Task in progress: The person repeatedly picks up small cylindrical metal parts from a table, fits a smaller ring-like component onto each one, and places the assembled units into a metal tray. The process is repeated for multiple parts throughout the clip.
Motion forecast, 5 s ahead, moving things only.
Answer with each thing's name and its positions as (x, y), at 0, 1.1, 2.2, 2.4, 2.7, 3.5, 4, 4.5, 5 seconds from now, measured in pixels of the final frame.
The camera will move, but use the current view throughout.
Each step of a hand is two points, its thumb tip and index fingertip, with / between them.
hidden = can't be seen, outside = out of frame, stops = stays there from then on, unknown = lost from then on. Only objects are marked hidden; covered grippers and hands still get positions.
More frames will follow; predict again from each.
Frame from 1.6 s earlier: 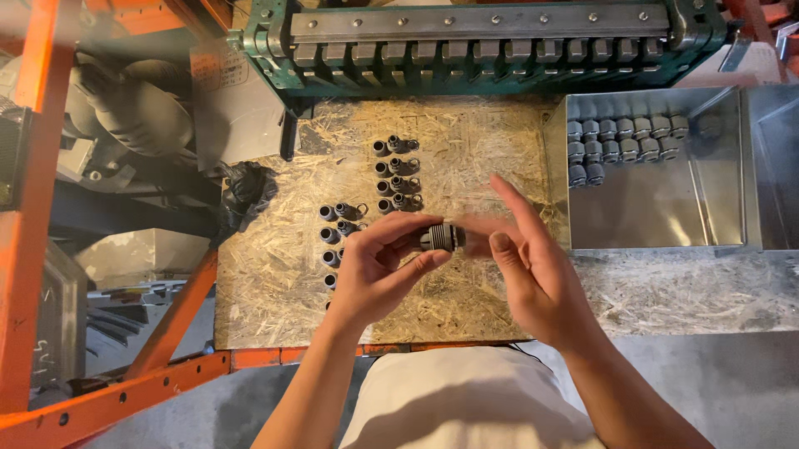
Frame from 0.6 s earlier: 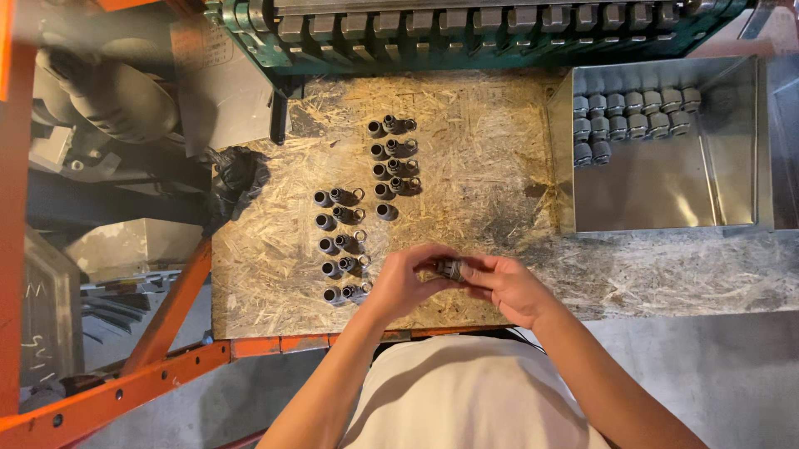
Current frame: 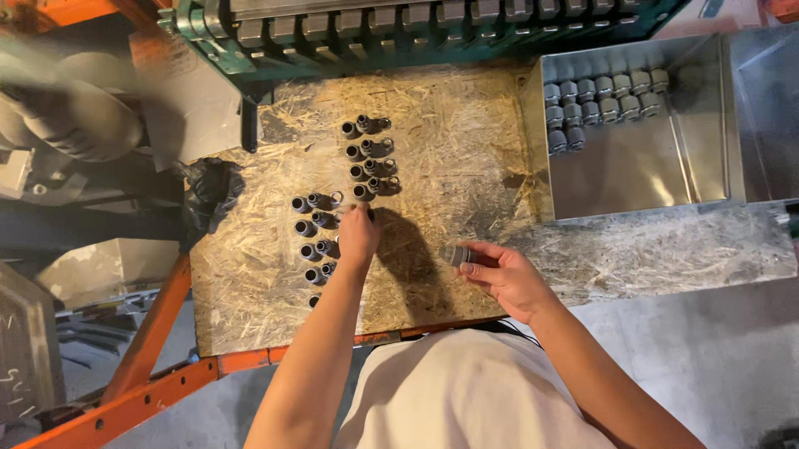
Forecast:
threaded gray fitting body: (457, 256) (461, 239) (459, 241) (456, 242) (460, 242) (474, 248) (528, 251) (584, 235) (594, 147)
gray hex cap nut: (367, 213) (444, 246) (436, 246) (437, 247) (442, 244) (462, 251) (519, 251) (581, 231) (593, 143)
left hand: (377, 218)/(367, 212) (442, 256)/(441, 227) (446, 279)/(435, 198) (438, 259)/(433, 221) (440, 264)/(445, 218) (460, 262)/(474, 240) (522, 261)/(536, 228) (576, 242)/(567, 209) (532, 234)/(532, 211)
right hand: (460, 266)/(460, 248) (460, 253)/(458, 224) (457, 261)/(455, 225) (455, 258)/(453, 222) (458, 256)/(456, 221) (473, 257)/(459, 239) (522, 256)/(512, 247) (582, 254)/(577, 226) (586, 153)/(599, 146)

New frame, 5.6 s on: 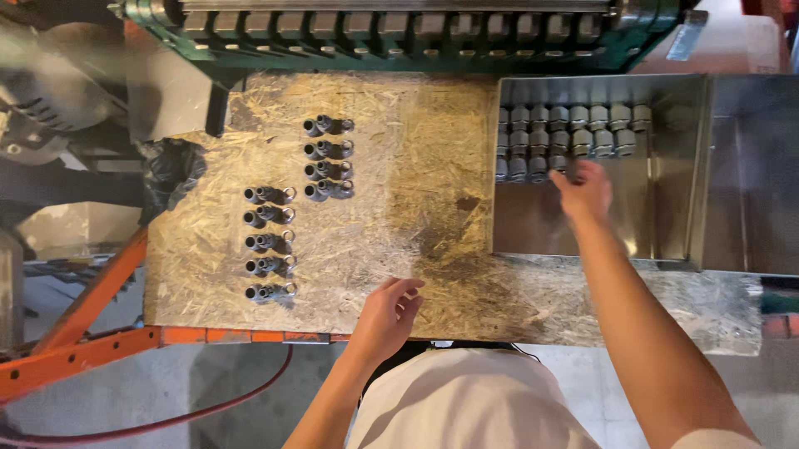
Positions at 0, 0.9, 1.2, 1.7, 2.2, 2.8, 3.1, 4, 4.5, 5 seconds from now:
threaded gray fitting body: (327, 188) (331, 189) (291, 203) (278, 216) (279, 221) (250, 242) (239, 246) (219, 251) (220, 255) (314, 262)
thin metal ring: (347, 186) (355, 188) (357, 191) (351, 195) (298, 221) (268, 241) (267, 244) (232, 252) (232, 256) (325, 262)
left hand: (418, 301)/(423, 287) (337, 199)/(325, 186) (305, 211)/(297, 197) (291, 222)/(285, 209) (287, 239)/(287, 209) (254, 267)/(265, 222) (247, 271)/(250, 225) (221, 279)/(232, 232) (219, 283)/(237, 236) (306, 281)/(309, 247)
right hand: (551, 172)/(580, 166) (356, 198)/(360, 178) (353, 199)/(361, 187) (342, 206)/(349, 188) (297, 247)/(306, 208) (282, 274)/(279, 244) (284, 243)/(289, 224) (261, 254)/(284, 210) (267, 257)/(283, 207) (340, 264)/(341, 242)

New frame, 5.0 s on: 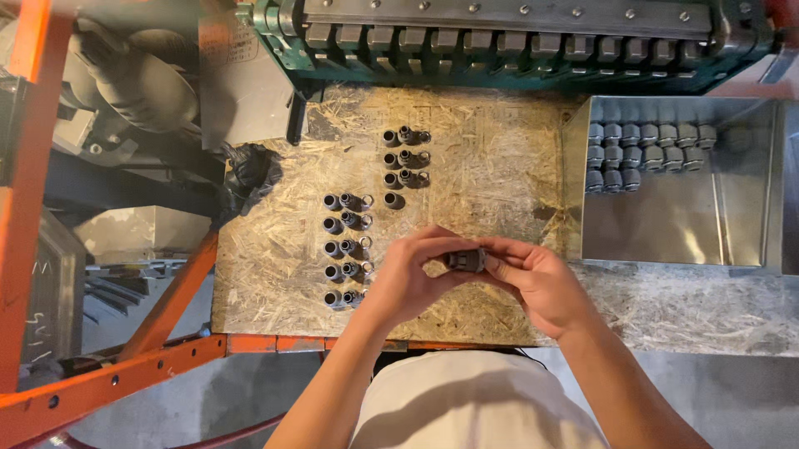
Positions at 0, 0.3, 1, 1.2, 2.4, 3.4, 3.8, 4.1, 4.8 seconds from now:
threaded gray fitting body: (464, 259) (469, 265) (502, 245) (494, 237) (500, 248) (506, 253) (511, 256) (515, 256) (558, 268)
gray hex cap nut: (392, 200) (392, 200) (451, 216) (469, 232) (480, 249) (486, 252) (492, 254) (497, 255) (547, 264)
thin metal ring: (481, 259) (476, 266) (510, 245) (503, 237) (499, 249) (509, 253) (515, 256) (520, 256) hidden
left hand: (472, 277)/(476, 243) (466, 287)/(471, 251) (455, 230)/(453, 202) (470, 245)/(471, 218) (475, 272)/(486, 218) (470, 237)/(477, 219) (495, 265)/(497, 241) (490, 284)/(501, 237) (545, 275)/(542, 250)
right hand: (482, 262)/(476, 243) (478, 263)/(472, 249) (507, 255)/(514, 231) (492, 251)/(501, 225) (495, 266)/(503, 234) (498, 271)/(506, 233) (502, 273)/(510, 233) (507, 274)/(514, 240) (550, 286)/(558, 257)

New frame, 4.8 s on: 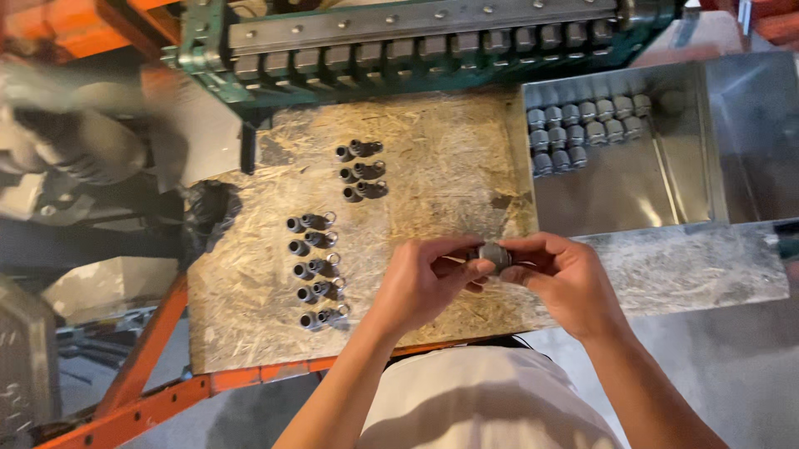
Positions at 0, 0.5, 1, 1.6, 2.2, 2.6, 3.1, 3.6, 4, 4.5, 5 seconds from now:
threaded gray fitting body: (502, 258) (564, 252) (598, 165) (586, 156) (591, 153) stops
gray hex cap nut: (489, 256) (554, 247) (595, 163) (585, 153) (591, 148) stops
threaded gray fitting body: (363, 190) (363, 190) (363, 190) (363, 190) (363, 190) (357, 186) (339, 225) (324, 237) (371, 223) (397, 245) (382, 250)
thin metal ring: (381, 186) (381, 186) (381, 186) (381, 186) (381, 186) (381, 186) (379, 184) (375, 195) (399, 224) (416, 237) (405, 247)
left hand: (484, 267)/(482, 243) (560, 253)/(546, 236) (520, 291)/(513, 287) (496, 319)/(490, 314) (403, 265)/(398, 265) (369, 196)/(349, 182) (351, 232)/(339, 215) (336, 242)/(322, 226) (378, 239)/(370, 210) (405, 267)/(397, 227) (395, 270)/(384, 228)
right hand: (500, 276)/(505, 246) (555, 274)/(553, 236) (596, 157)/(600, 168) (589, 146)/(591, 159) (564, 186)/(560, 194) (411, 224)/(414, 226) (377, 193)/(382, 176) (369, 210)/(374, 196) (405, 243)/(396, 210) (426, 264)/(416, 229) (417, 268)/(404, 231)

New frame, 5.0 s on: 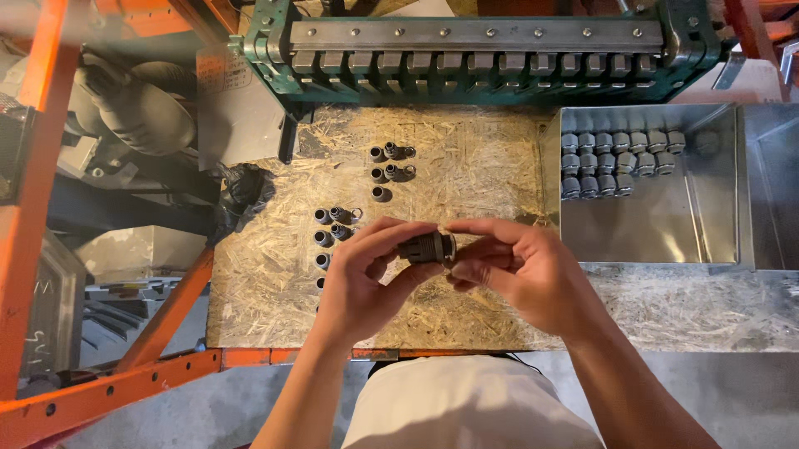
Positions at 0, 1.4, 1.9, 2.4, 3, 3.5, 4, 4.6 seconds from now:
threaded gray fitting body: (429, 248) (430, 253) (441, 262) (451, 249) (490, 266) (473, 250) (466, 250) (465, 246)
gray hex cap nut: (380, 193) (380, 193) (380, 193) (380, 193) (398, 201) (455, 244) (449, 248) (444, 245)
thin metal ring: (451, 248) (449, 251) (457, 261) (460, 252) (498, 270) (479, 251) (474, 249) (468, 247)
left hand: (439, 269)/(435, 228) (443, 270)/(442, 235) (448, 272)/(449, 242) (456, 266)/(455, 237) (415, 211)/(403, 200) (456, 265)/(456, 236) (446, 268)/(449, 230) (445, 269)/(447, 217)
right hand: (459, 270)/(448, 234) (482, 249)/(480, 200) (461, 268)/(455, 259) (464, 256)/(458, 245) (500, 276)/(499, 261) (473, 265)/(475, 238) (472, 241)/(460, 231) (463, 264)/(459, 242)

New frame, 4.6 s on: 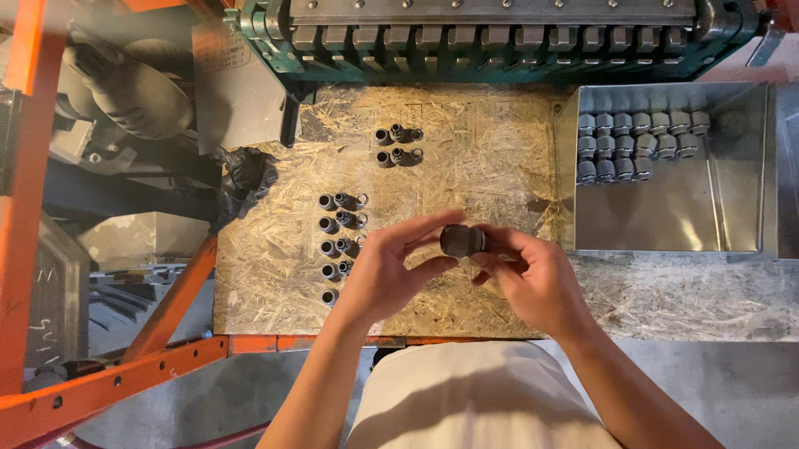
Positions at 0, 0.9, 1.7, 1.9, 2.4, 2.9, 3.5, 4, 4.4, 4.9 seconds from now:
threaded gray fitting body: (478, 241) (486, 245) (491, 258) (497, 258) (505, 260) (499, 257) (552, 260) (668, 177) (650, 172) (658, 169)
gray hex cap nut: (457, 241) (466, 245) (472, 259) (479, 258) (490, 263) (484, 256) (545, 257) (663, 175) (648, 168) (658, 165)
thin metal ring: (481, 241) (490, 245) (495, 258) (501, 257) (507, 260) (502, 257) hidden hidden hidden hidden
left hand: (457, 265)/(460, 211) (463, 261)/(470, 222) (474, 276)/(480, 243) (471, 279)/(482, 230) (479, 272)/(501, 248) (479, 270)/(485, 240) (532, 249)/(526, 241) (539, 291)/(534, 285) (528, 302)/(525, 299) (474, 287)/(472, 303)
right hand: (476, 259)/(471, 236) (481, 262)/(482, 225) (493, 275)/(486, 240) (497, 276)/(490, 246) (501, 278)/(494, 248) (500, 271)/(496, 240) (543, 272)/(541, 243) (655, 170)/(658, 180) (644, 166)/(655, 169) (666, 188)/(669, 186)

